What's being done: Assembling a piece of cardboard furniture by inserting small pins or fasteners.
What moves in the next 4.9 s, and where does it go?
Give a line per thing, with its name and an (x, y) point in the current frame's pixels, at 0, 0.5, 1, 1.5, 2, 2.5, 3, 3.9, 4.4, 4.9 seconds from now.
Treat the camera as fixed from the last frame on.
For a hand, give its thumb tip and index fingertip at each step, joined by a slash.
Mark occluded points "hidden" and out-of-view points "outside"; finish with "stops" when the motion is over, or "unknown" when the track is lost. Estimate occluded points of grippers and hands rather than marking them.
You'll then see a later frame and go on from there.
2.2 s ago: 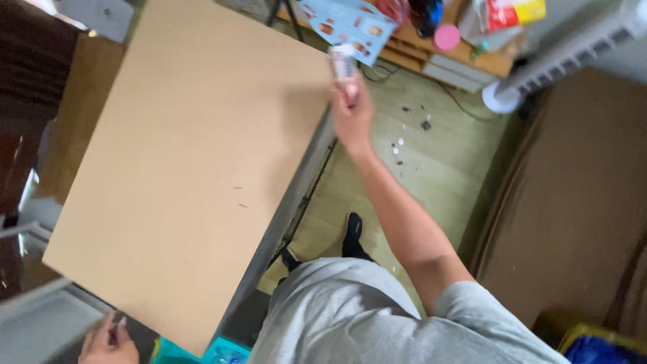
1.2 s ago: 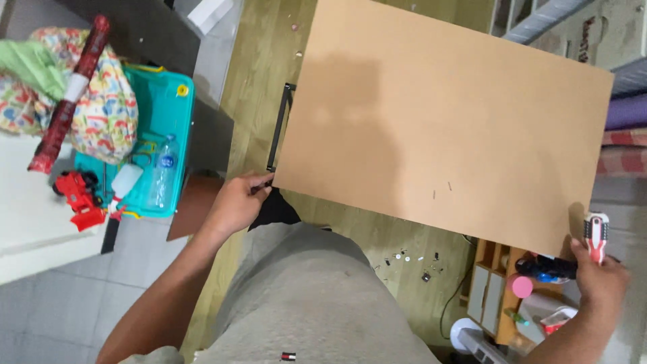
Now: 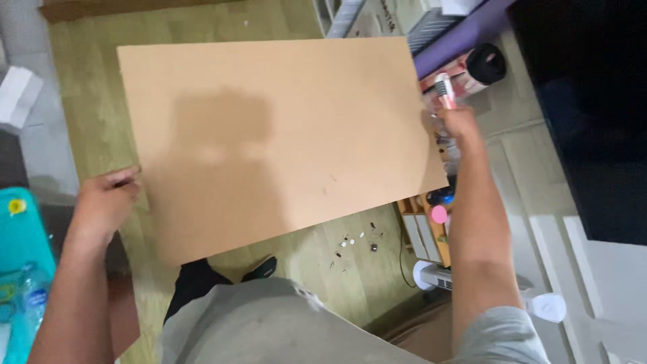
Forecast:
tan fiberboard back panel: (283, 136) (280, 137) (303, 132) stops
American flag pattern screwdriver: (446, 93) (435, 90) (466, 98) (454, 203) (370, 231) (316, 240) (256, 230) (171, 177) (173, 181) (213, 174)
left hand: (134, 188)/(138, 172) (131, 180)/(136, 168) (131, 187)/(124, 174) (133, 174)/(128, 163) (139, 166)/(127, 137) (138, 162)/(105, 121) (139, 161)/(109, 121) (141, 162)/(115, 119) (142, 164)/(114, 118) (135, 169)/(106, 129)
right hand: (441, 108)/(444, 116) (426, 110)/(433, 115) (452, 117)/(449, 115) (443, 211)/(440, 208) (360, 248)/(359, 235) (303, 268)/(307, 248) (247, 250)/(256, 230) (171, 193)/(179, 168) (174, 198)/(175, 169) (207, 192)/(220, 168)

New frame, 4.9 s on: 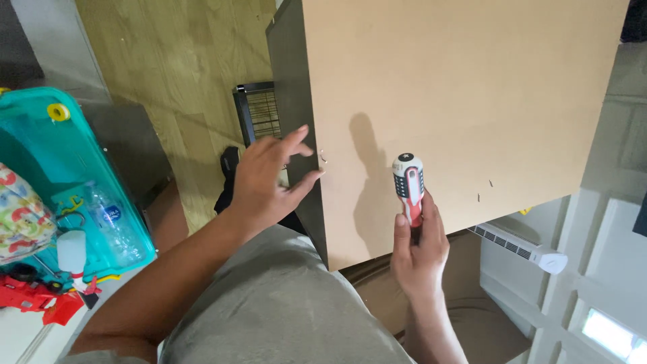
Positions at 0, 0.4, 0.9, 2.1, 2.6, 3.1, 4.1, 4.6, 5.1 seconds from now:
American flag pattern screwdriver: (410, 192) (389, 194) (360, 185) (350, 187) (345, 183) (345, 182) (406, 193) (380, 194) (347, 185)
left hand: (319, 174)/(303, 129) (325, 181)/(313, 159) (332, 189)/(316, 150) (328, 183)/(316, 151) (328, 183)/(316, 153) (329, 184)/(317, 152) (330, 165)/(325, 157) (329, 163)/(323, 158) (333, 185)/(307, 131)
right hand: (403, 214)/(422, 188) (388, 218)/(402, 194) (368, 211)/(381, 179) (359, 214)/(373, 188) (358, 214)/(370, 187) (358, 215)/(372, 187) (402, 217)/(416, 195) (385, 216)/(393, 191) (362, 214)/(373, 184)

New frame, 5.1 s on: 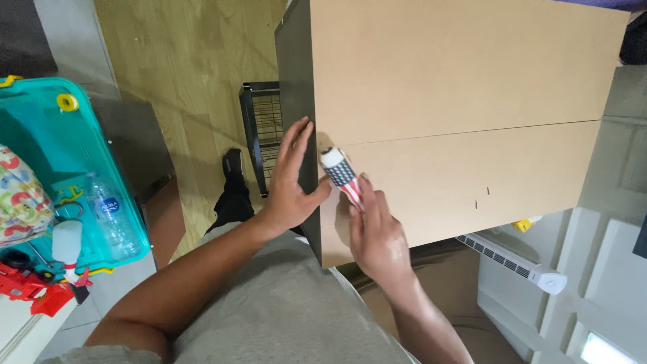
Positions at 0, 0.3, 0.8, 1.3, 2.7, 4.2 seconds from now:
American flag pattern screwdriver: (345, 179) (368, 202) (340, 177) (340, 177) (338, 175) (320, 181)
left hand: (331, 179)/(308, 123) (330, 174)/(310, 128) (328, 174)/(311, 131) (330, 185)/(310, 139) (329, 184)/(311, 140) (324, 140)/(340, 136)
right hand: (358, 209)/(370, 179) (361, 216)/(376, 192) (351, 207)/(367, 180) (348, 205)/(363, 177) (351, 205)/(366, 175) (295, 196)/(326, 200)

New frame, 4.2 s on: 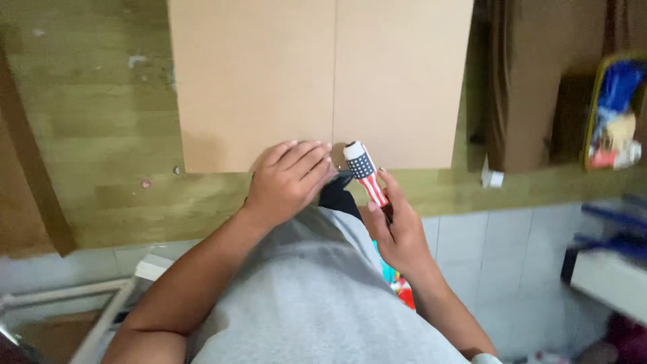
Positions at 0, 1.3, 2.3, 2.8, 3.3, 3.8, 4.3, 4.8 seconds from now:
American flag pattern screwdriver: (366, 177) (386, 196) (401, 216) (396, 202) (350, 186) (390, 203) (362, 190) (348, 188)
left hand: (330, 174)/(329, 160) (328, 174)/(338, 129) stops
right hand: (375, 205)/(385, 174) (371, 219)/(387, 199) (372, 225)/(382, 213) (383, 218)/(386, 211) (359, 207)/(364, 194) (368, 215)/(372, 210) (362, 211)/(367, 205) (356, 211)/(363, 201)

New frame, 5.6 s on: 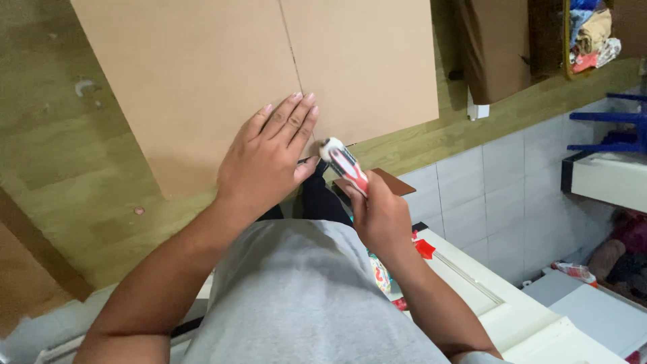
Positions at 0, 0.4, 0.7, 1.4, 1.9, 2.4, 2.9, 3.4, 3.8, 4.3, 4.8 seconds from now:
American flag pattern screwdriver: (346, 168) (355, 178) (343, 169) (458, 172) (400, 162) (343, 171) (377, 205) (348, 182) (327, 176) (331, 169) (349, 175)
left hand: (314, 162)/(313, 110) (314, 161)/(313, 108) (315, 158)/(311, 108) (306, 167)/(323, 150) (308, 160)/(306, 130) (292, 169)/(312, 114) (286, 165)/(304, 113) (288, 162)/(305, 112) (288, 163)/(305, 112) (290, 164)/(302, 111) (287, 171)/(298, 124)
right hand: (358, 190)/(366, 180) (358, 190)/(366, 169) (356, 189)/(363, 168) (442, 188)/(443, 192) (407, 189)/(403, 172) (346, 209)/(353, 178) (344, 209)/(359, 182) (334, 212)/(341, 190) (335, 213)/(333, 184) (335, 208)/(342, 180) (347, 210)/(349, 180)

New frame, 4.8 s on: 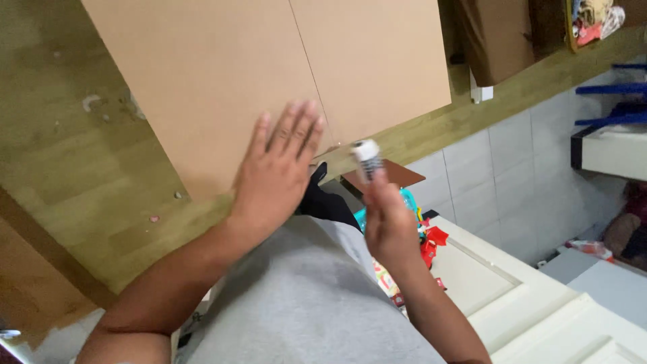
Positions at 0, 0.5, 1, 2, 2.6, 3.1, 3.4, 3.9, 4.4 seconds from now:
American flag pattern screwdriver: (370, 165) (503, 144) (600, 100) outside outside outside outside outside outside
left hand: (310, 165)/(318, 119) (364, 165)/(337, 115) (340, 69)/(287, 37) outside outside outside outside outside outside
right hand: (369, 199)/(371, 170) (492, 166)/(515, 135) (590, 123)/(614, 90) outside outside outside outside outside outside

